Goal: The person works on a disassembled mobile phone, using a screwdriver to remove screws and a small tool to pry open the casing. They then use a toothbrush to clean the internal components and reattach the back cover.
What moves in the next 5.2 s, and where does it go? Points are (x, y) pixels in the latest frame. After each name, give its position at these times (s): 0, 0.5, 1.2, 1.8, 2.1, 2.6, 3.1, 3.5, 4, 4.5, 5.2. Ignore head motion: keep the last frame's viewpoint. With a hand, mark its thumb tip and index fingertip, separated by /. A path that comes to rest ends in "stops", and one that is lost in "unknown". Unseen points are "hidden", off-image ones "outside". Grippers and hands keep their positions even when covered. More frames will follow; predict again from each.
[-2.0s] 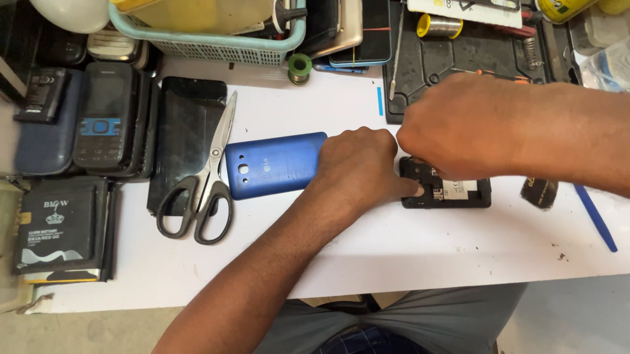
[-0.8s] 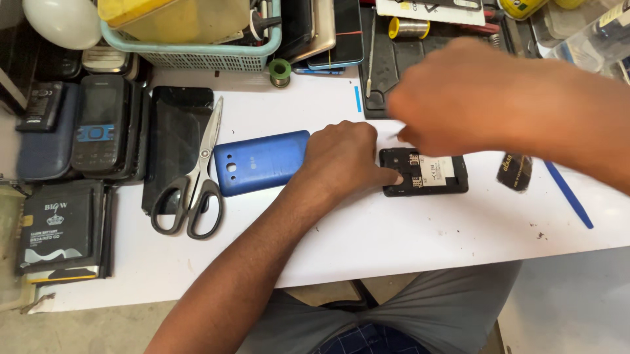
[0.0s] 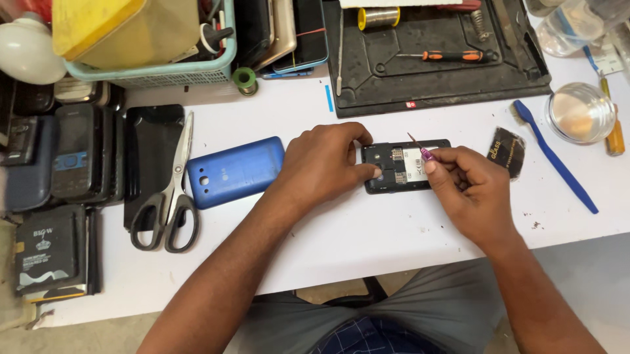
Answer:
purple precision screwdriver: (430, 159) (451, 150) (444, 146) (447, 147) (447, 147) (446, 149) (456, 155) (428, 174) (424, 176) (422, 179) (459, 156)
left hand: (374, 177)/(364, 149) (350, 124)/(342, 113) (309, 100)/(318, 80) (302, 89)/(295, 89) (288, 82)/(287, 83) (299, 98)/(295, 96) (361, 121)/(357, 105) (372, 132)/(370, 118) (377, 140)/(372, 124) (381, 150)/(375, 132) (387, 146)/(382, 127)
right hand: (427, 165)/(428, 159) (455, 157)/(446, 146) (447, 152)/(444, 144) (450, 154)/(446, 146) (451, 154)/(447, 146) (450, 156)/(447, 149) (455, 164)/(466, 150) (424, 182)/(427, 163) (420, 182)/(423, 166) (422, 183)/(419, 171) (464, 154)/(444, 147)

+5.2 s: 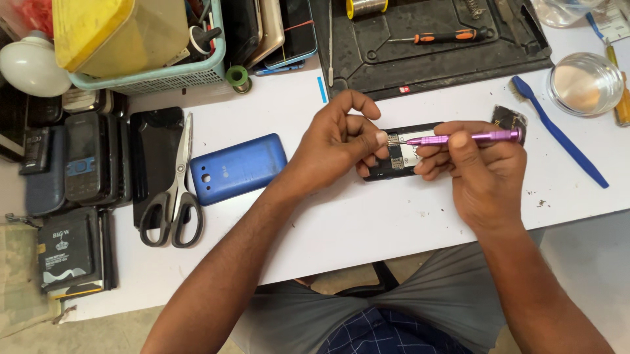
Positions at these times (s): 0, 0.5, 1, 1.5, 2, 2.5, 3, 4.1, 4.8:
black smartphone body: (406, 151) (406, 151) (405, 151) (404, 149) (401, 145) (390, 138) (392, 161) (374, 167) hidden
purple precision screwdriver: (455, 139) (454, 134) (452, 148) (431, 157) (403, 152) (408, 144) (389, 165) hidden hidden
left hand: (382, 135)/(376, 116) (373, 126)/(379, 115) (371, 144)/(362, 115) (377, 159)/(363, 121) (374, 155)/(364, 120) (383, 181)/(382, 170) (369, 153)/(380, 135) (369, 157)/(373, 137) (366, 155)/(373, 140)
right hand: (460, 136)/(440, 132) (469, 127)/(444, 130) (448, 143)/(435, 146) (409, 162)/(409, 159) (377, 171)/(385, 162) (370, 161)/(408, 167) (393, 156)/(429, 143) (415, 158)/(422, 158) (408, 169)/(393, 162)

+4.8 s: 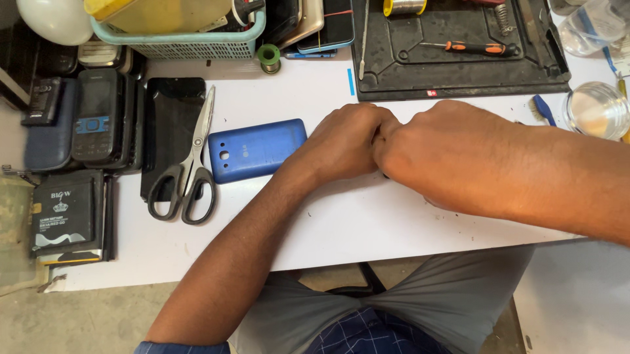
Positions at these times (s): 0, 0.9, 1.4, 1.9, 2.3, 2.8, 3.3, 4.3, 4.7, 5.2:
black smartphone body: hidden (391, 173) (401, 162) (428, 155) (421, 156) (418, 143) (405, 124) (372, 136) (379, 146) (377, 135)
purple precision screwdriver: hidden hidden hidden (474, 103) (450, 110) hidden hidden (446, 175) stops
blue toothbrush: (544, 111) (544, 111) (544, 111) (544, 111) (544, 111) (544, 111) (544, 111) (456, 137) (443, 152) (462, 147)
left hand: (383, 154)/(390, 140) (386, 154)/(391, 141) (386, 161)/(389, 140) (397, 195)/(390, 132) (388, 188)/(386, 132) (387, 168)/(402, 108) (407, 112)/(408, 89) (343, 68)/(409, 89) (357, 79)/(414, 109) (350, 71)/(408, 89)
right hand: (426, 171)/(412, 163) (431, 166)/(428, 162) (433, 162)/(436, 150) (466, 111)/(474, 100) (437, 120)/(440, 111) (416, 188)/(435, 114) (382, 165)/(423, 115) (440, 152)/(436, 141) (441, 162)/(435, 150) (448, 161)/(449, 150)

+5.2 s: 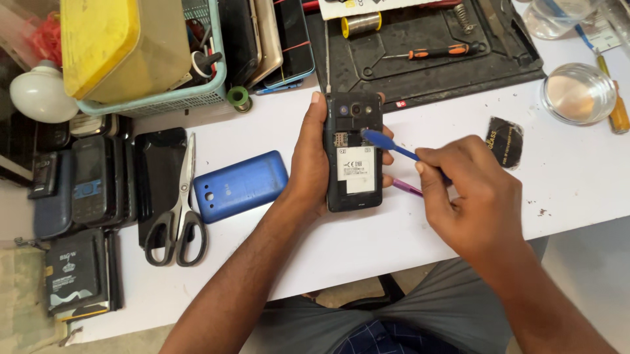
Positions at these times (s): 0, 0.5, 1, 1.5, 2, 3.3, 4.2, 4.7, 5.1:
black smartphone body: (354, 151) (331, 136) (321, 133) (358, 157) (364, 138) (345, 147) (332, 133) (316, 124) (314, 122)
blue toothbrush: (421, 159) (376, 215) (366, 202) (412, 137) (424, 145) (409, 168) (372, 202) (435, 158) (457, 137)
left hand: (315, 97)/(378, 102) (277, 98)/(344, 86) (266, 93)/(346, 89) (345, 102)/(392, 131) (372, 174)/(384, 98) (354, 120)/(362, 98) (328, 104)/(338, 113) (310, 95)/(312, 95) (310, 104)/(310, 92)
right hand: (425, 168)/(423, 156) (381, 216)/(377, 209) (379, 207)/(371, 195) (419, 145)/(417, 139) (418, 151)/(418, 152) (409, 180)/(403, 173) (375, 207)/(373, 197) (416, 168)/(430, 159) (460, 148)/(460, 137)

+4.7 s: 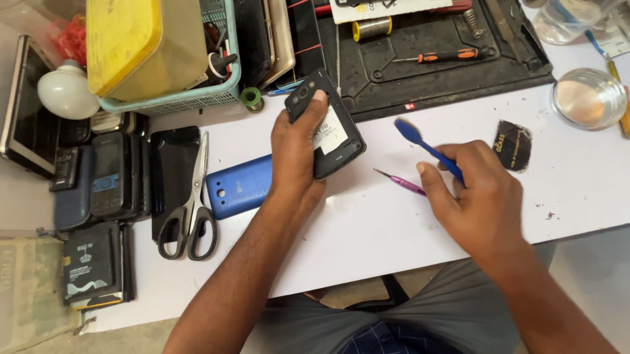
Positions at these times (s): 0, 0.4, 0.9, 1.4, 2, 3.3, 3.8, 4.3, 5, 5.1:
black smartphone body: (326, 125) (324, 122) (323, 121) (319, 127) (327, 130) (355, 162) (344, 152) (336, 149) stops
blue toothbrush: (443, 159) (466, 140) (483, 81) (390, 180) (391, 193) (433, 155) (373, 199) (366, 195) (393, 215) (409, 200)
left hand: (320, 96)/(322, 97) (321, 105)/(320, 93) (322, 116)/(350, 98) (258, 91)/(338, 89) (284, 113)/(347, 97) (311, 96)/(383, 118) (296, 113)/(357, 96) (287, 109)/(352, 101) stops
right hand: (424, 169)/(438, 160) (468, 151)/(468, 140) (467, 92)/(478, 79) (380, 189)/(380, 185) (388, 202)/(389, 200) (429, 161)/(429, 152) (368, 205)/(371, 210) (364, 204)/(371, 208) (388, 223)/(394, 227) (407, 205)/(411, 206)

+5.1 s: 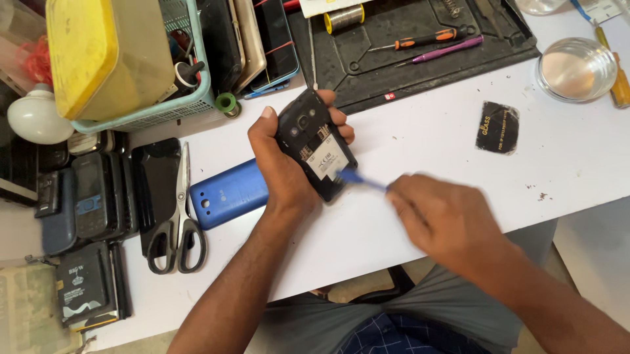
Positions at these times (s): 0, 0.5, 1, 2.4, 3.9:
black smartphone body: (316, 145) (322, 150) (310, 142) (231, 158) (313, 179)
blue toothbrush: (392, 191) (393, 160) (391, 189) (431, 140) (431, 140)
blue phone back cover: (233, 193) (233, 193) (233, 193) (310, 170) (346, 187)
left hand: (266, 112)/(326, 98) (273, 104)/(338, 100) (254, 104)/(319, 90) (176, 147)/(223, 89) (340, 231)/(320, 138)
right hand: (394, 195)/(399, 196) (392, 165)/(398, 159) (388, 196)/(391, 191) (334, 194)/(333, 135) (372, 229)/(356, 156)

